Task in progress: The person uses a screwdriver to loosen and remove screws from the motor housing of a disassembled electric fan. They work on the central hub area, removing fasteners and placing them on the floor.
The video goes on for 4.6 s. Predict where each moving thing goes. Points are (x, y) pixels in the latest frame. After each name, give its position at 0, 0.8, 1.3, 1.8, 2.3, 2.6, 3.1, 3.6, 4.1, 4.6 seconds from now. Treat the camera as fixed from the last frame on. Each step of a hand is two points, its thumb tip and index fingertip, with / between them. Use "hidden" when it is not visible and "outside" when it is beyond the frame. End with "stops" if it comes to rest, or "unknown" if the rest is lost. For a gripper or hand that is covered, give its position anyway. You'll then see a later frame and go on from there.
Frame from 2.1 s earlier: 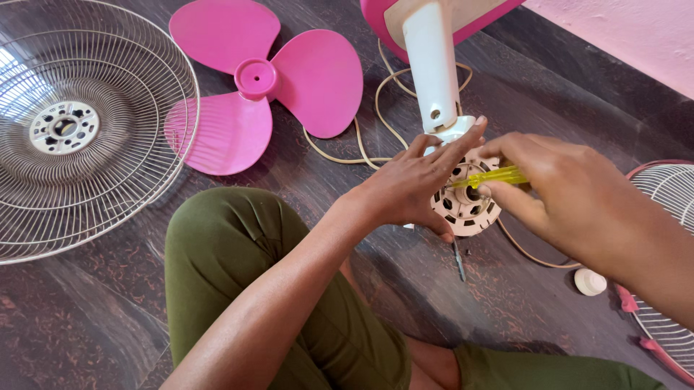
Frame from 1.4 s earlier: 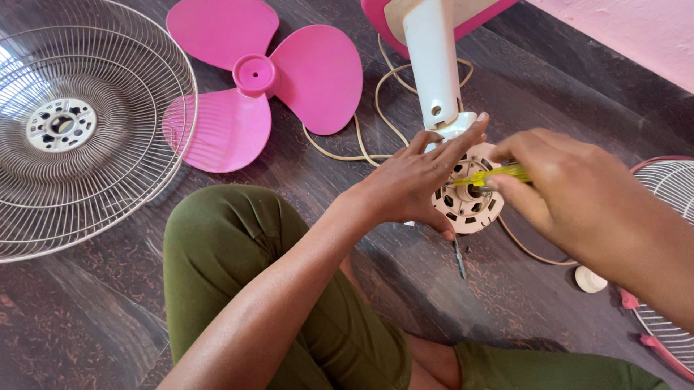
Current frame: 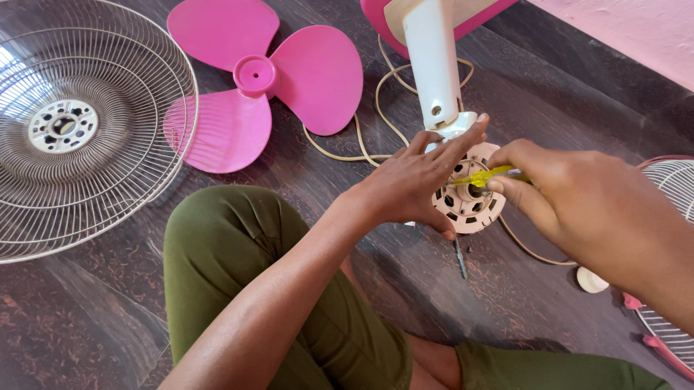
yellow screwdriver: (490, 175) (490, 176) (500, 168) (493, 174) (484, 177) (493, 171) (485, 173) (482, 169) (492, 166) (488, 162)
left hand: (446, 246)/(479, 120) (446, 246)/(479, 119) (446, 246)/(481, 118) (444, 246)/(481, 119) (444, 244)/(482, 120) (446, 244)/(481, 119) (447, 244)/(478, 117) (447, 244)/(478, 118) (446, 245)/(477, 120) (446, 243)/(468, 136)
right hand: (510, 195)/(510, 169) (502, 189)/(498, 165) (494, 184)/(507, 160) (508, 185)/(498, 151) (503, 175)/(503, 147) (505, 189)/(492, 153) (500, 176)/(494, 138) (488, 180)/(500, 151) (497, 189)/(494, 147) (490, 183)/(487, 132)

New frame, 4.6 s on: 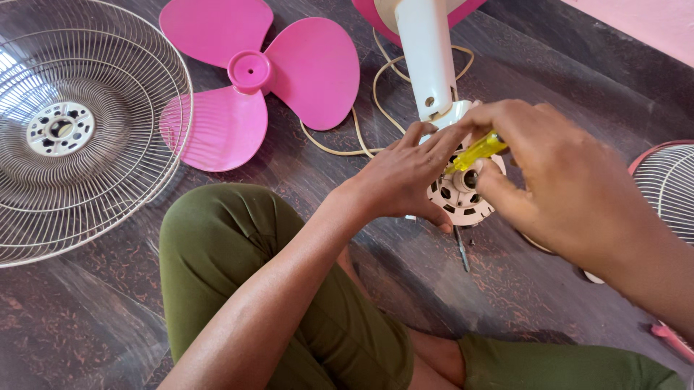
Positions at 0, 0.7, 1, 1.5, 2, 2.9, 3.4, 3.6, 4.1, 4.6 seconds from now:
yellow screwdriver: (477, 152) (475, 158) (478, 155) (465, 160) (480, 152) (466, 163) (484, 150) (468, 158) (483, 149) (533, 142)
left hand: (442, 236)/(460, 126) (443, 235)/(462, 118) (441, 235)/(470, 120) (442, 237)/(459, 121) (441, 237)/(466, 119) (437, 234)/(465, 123) (438, 234)/(466, 109) (436, 234)/(465, 115) (437, 234)/(464, 109) (439, 236)/(467, 110)
right hand: (480, 173)/(475, 121) (464, 176)/(476, 129) (482, 165)/(482, 118) (477, 151)/(474, 128) (466, 161)/(475, 127) (472, 148)/(485, 113) (476, 155)/(491, 132) (472, 148)/(477, 110) (477, 157)/(484, 113) (563, 111)/(551, 92)

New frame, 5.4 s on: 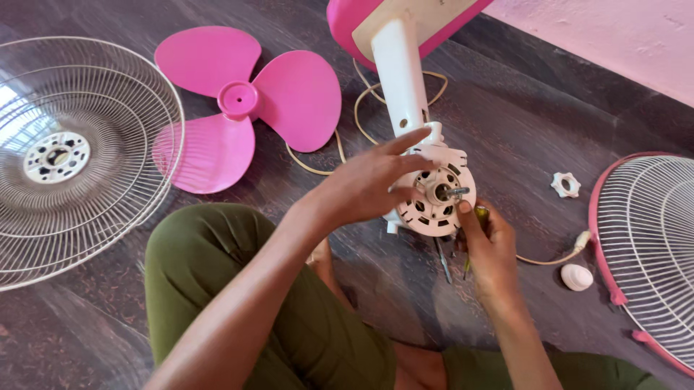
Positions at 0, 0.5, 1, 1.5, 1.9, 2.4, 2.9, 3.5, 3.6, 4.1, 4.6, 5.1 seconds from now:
left hand: (409, 197)/(433, 167) (408, 184)/(415, 179) (406, 183)/(408, 182) (411, 183)/(400, 183) (402, 187)/(395, 183) (399, 189)/(399, 183) (404, 182)/(411, 177) (393, 228)/(401, 206) (397, 262)/(401, 245) (398, 295)/(412, 271) (402, 270)/(420, 258) (423, 226)/(415, 109)
right hand: (462, 202)/(451, 207) (460, 205)/(450, 220) (461, 207)/(449, 210) (459, 208)/(450, 199) (457, 210)/(448, 201) (455, 211)/(446, 202) (456, 209)/(448, 200) (459, 206)/(451, 201) (459, 204)/(451, 200) (454, 200)/(447, 201) (456, 201)/(452, 192) (452, 196)/(447, 191)

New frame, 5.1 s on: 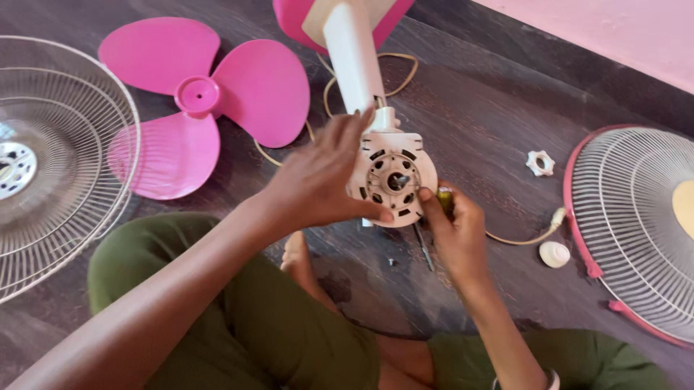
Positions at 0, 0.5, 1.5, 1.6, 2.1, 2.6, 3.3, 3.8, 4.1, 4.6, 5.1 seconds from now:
yellow screwdriver: (445, 202) (461, 201) (423, 170) (428, 172) (483, 173) (475, 181) (474, 177) (458, 173) (452, 168) stops
left hand: (391, 224)/(372, 103) (382, 231)/(385, 123) (387, 233)/(385, 125) stops
right hand: (422, 190)/(420, 184) (435, 198)/(437, 180) (419, 191)/(437, 177) (418, 191)/(437, 178) (463, 162)/(451, 155) (469, 177)/(475, 175) (467, 170)/(478, 168) (452, 179)/(469, 138) (457, 166)/(503, 101) (459, 162)/(472, 130) (451, 159)/(461, 135)

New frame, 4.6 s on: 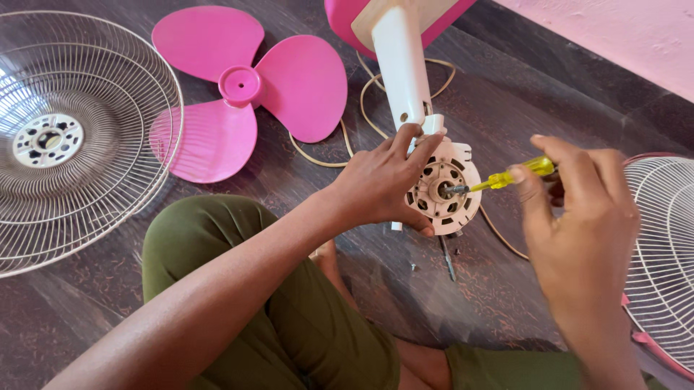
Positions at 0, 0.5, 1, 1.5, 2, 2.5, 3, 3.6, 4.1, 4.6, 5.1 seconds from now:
yellow screwdriver: (512, 175) (509, 178) (509, 174) (515, 177) (514, 174) (530, 191) (477, 199) hidden hidden hidden (509, 213)
right hand: (520, 173)/(539, 143) (512, 169)/(526, 146) (508, 166)/(530, 141) (514, 172)/(541, 154) (503, 170)/(525, 142) (495, 185)/(508, 159) (466, 200)/(482, 197) (464, 196)/(483, 191) (462, 201)/(473, 199) (471, 200)/(474, 196) (484, 198)/(476, 199)

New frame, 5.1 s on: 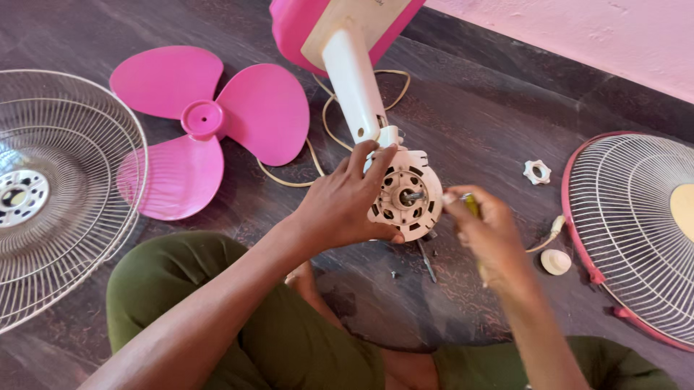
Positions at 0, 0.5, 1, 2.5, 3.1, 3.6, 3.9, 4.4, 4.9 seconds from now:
yellow screwdriver: (473, 211) (461, 209) (475, 217) (441, 206) (441, 210) (441, 199) (442, 194) (455, 191) (479, 209)
left hand: (401, 243)/(391, 143) (417, 234)/(390, 144) (417, 251)/(392, 147) (416, 251)/(391, 149) (415, 250)/(390, 149) (417, 251)/(391, 148) (418, 252)/(391, 148) (421, 252)/(391, 148) (426, 208)/(391, 146)
right hand: (447, 200)/(441, 201) (438, 200)/(433, 197) (452, 208)/(444, 201) (422, 206)/(437, 201) (429, 208)/(439, 200) (423, 205)/(441, 200) (421, 205)/(439, 197) (433, 201)/(438, 202) (442, 195)/(431, 198)

